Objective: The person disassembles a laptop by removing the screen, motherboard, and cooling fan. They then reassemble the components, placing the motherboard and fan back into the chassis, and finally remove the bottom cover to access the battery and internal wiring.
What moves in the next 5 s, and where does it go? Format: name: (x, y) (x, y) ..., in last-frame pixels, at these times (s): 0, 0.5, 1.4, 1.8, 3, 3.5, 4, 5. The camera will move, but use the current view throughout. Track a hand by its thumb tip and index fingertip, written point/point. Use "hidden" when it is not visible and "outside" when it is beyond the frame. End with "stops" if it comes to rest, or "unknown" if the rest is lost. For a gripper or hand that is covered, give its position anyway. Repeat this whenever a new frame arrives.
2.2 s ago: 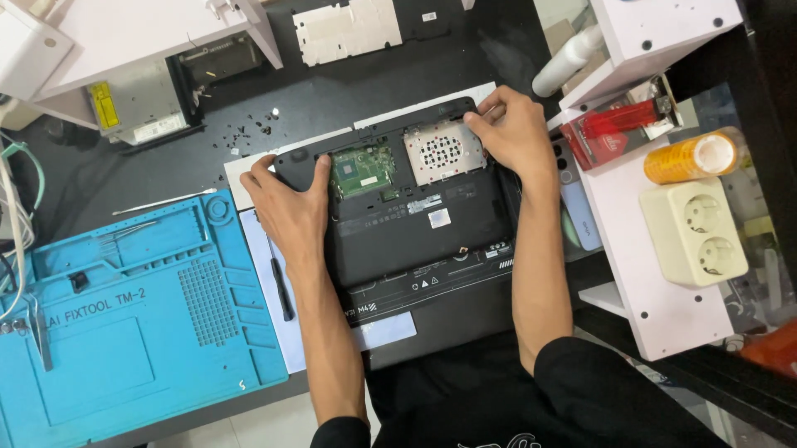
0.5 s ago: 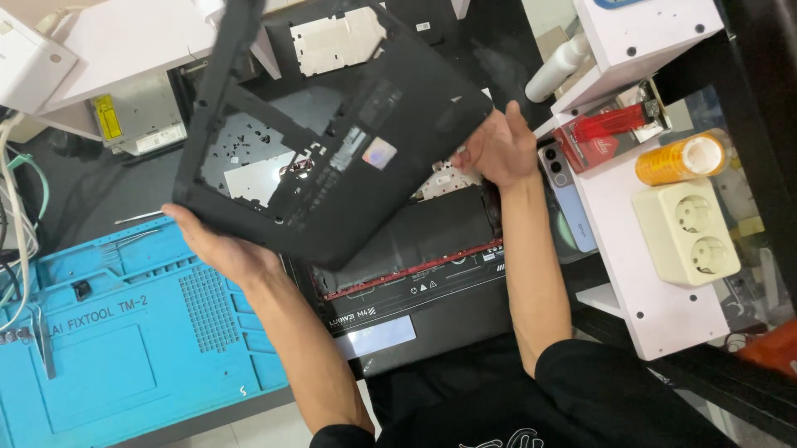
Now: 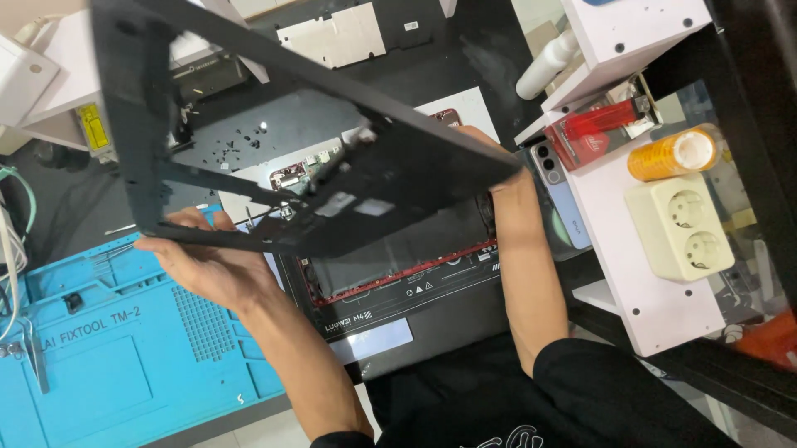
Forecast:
black laptop bottom cover: (293, 143) (302, 154) (382, 121) (395, 94) (379, 19) (363, 9) (353, 10) (365, 29)
left hand: (137, 247)/(170, 226) (125, 310)/(126, 270) (270, 218)/(285, 212) (286, 180)/(288, 179) (291, 141)/(289, 134) (290, 111)/(282, 108) (289, 109)/(284, 102) (278, 109)/(274, 97)
right hand: (475, 144)/(424, 156) (479, 119)/(404, 161) (505, 78)/(448, 72) (509, 81)/(462, 58) (488, 3)/outside outside (453, 13)/(439, 12) (462, 18)/(463, 0)

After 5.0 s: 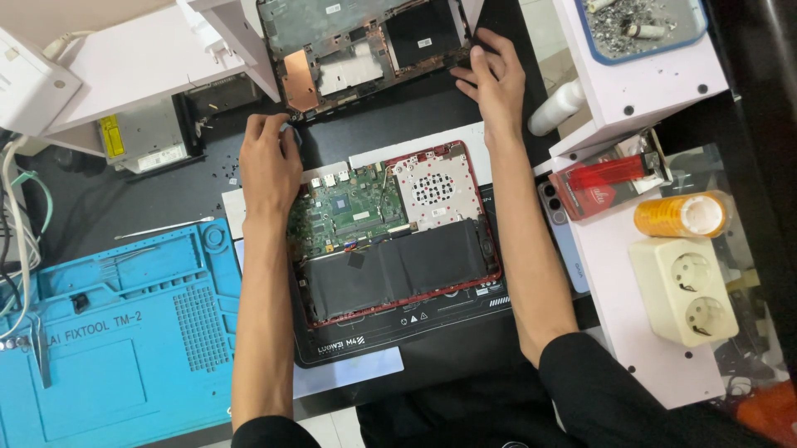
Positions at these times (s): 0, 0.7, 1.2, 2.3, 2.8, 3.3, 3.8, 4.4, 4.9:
red laptop chassis with motherboard and battery: (391, 236) (391, 236) (390, 229) (392, 208) stops
left hand: (288, 131)/(285, 119) (298, 243)/(285, 223) (308, 241)/(308, 227) (298, 181)/(284, 175) (282, 183)/(283, 170) (284, 185)/(286, 172) (258, 206)/(251, 210) (273, 272)/(262, 268) (268, 278)/(260, 273)
right hand: (477, 50)/(479, 31) (462, 142)/(465, 111) (474, 137)/(476, 133) (474, 136)/(476, 122) (470, 139)/(473, 121) (473, 136)/(474, 122) (374, 224)/(374, 187) (349, 273)/(337, 227) (350, 269)/(337, 228)

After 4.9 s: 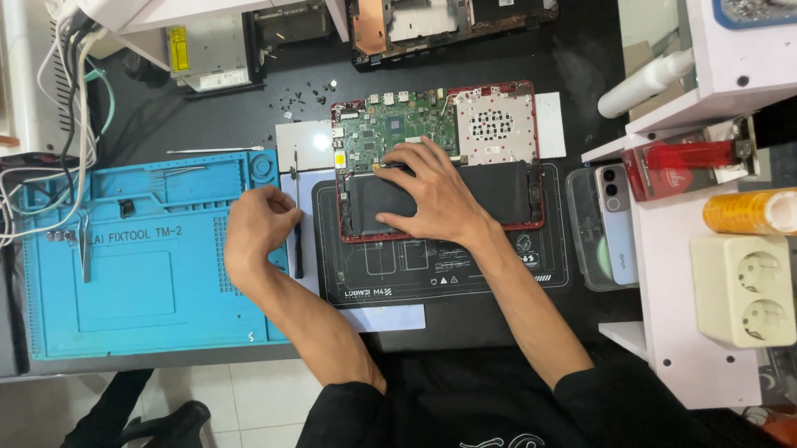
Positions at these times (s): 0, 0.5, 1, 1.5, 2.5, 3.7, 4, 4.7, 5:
black-handled screwdriver: (298, 221) (309, 208) (298, 179) (333, 173) (314, 152) (314, 144) (314, 146) (306, 148) (307, 148)
left hand: (297, 218)/(289, 211) (297, 225)/(285, 216) (262, 196)/(258, 188) (328, 167)/(330, 173) (323, 169)/(330, 174) (322, 168)/(329, 171) (321, 169)/(329, 172) (309, 168)/(319, 170) (310, 168)/(321, 170)
right hand: (383, 220)/(379, 175) (384, 218)/(383, 173) (380, 215)/(383, 174) (380, 212)/(375, 169) (360, 198)/(341, 147) (362, 194)/(346, 137) stops

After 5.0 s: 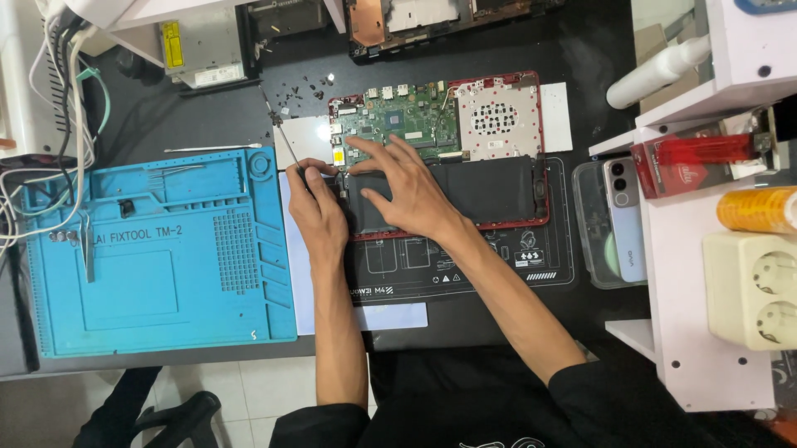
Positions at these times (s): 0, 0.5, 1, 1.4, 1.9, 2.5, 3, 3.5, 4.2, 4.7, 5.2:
black-handled screwdriver: (296, 162) (295, 163) (274, 187) (292, 188) (299, 183) (300, 181) (310, 175) (329, 175) (329, 172) (338, 176) (341, 176)
left hand: (311, 167)/(322, 168) (304, 168)/(316, 164) (266, 198)/(259, 193) (285, 190)/(275, 190) (288, 185)/(282, 183) (291, 185)/(288, 181) (300, 180)/(295, 178) (321, 169)/(299, 172) (297, 168)/(303, 156) (301, 174)/(307, 158) (300, 182)/(312, 149)
right hand: (365, 194)/(351, 136) (369, 189)/(354, 136) (359, 204)/(362, 176) stops

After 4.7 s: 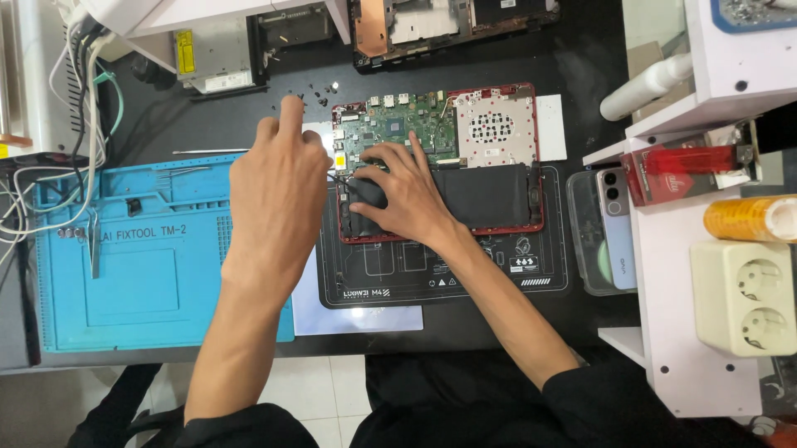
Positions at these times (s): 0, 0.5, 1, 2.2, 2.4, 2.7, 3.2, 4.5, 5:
black-handled screwdriver: (333, 177) (334, 177) (321, 173) (306, 158) (309, 155) (302, 157) (291, 159) (231, 160) (317, 161)
left hand: (296, 174)/(303, 159) (295, 181)/(308, 150) (294, 177)/(294, 161) (290, 150)/(277, 151) (292, 148)/(279, 146) (280, 153)/(269, 145) (266, 154)/(258, 148) (202, 163)/(192, 160) (301, 152)/(293, 148)
right hand: (356, 211)/(358, 179) (357, 211)/(359, 179) (359, 210)/(360, 179) (367, 184)/(365, 172) (375, 170)/(371, 168) (375, 168)/(371, 165) (382, 168)/(371, 163) (377, 170)/(373, 164) (375, 175)/(370, 168)

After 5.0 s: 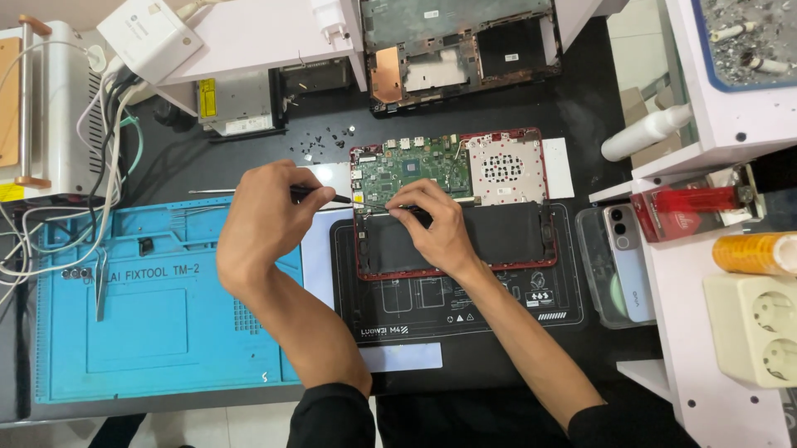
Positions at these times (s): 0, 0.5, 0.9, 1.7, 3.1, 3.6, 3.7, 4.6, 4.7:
black-handled screwdriver: (344, 200) (348, 194) (352, 184) (361, 149) (417, 162) stops
left hand: (330, 192)/(320, 188) (331, 184)/(322, 184) (336, 176)/(324, 173) (339, 161)/(336, 177) (402, 171)/(391, 189) stops
right hand: (395, 212)/(391, 206) (398, 208)/(394, 200) (406, 204)/(403, 184) (430, 211)/(417, 177) stops

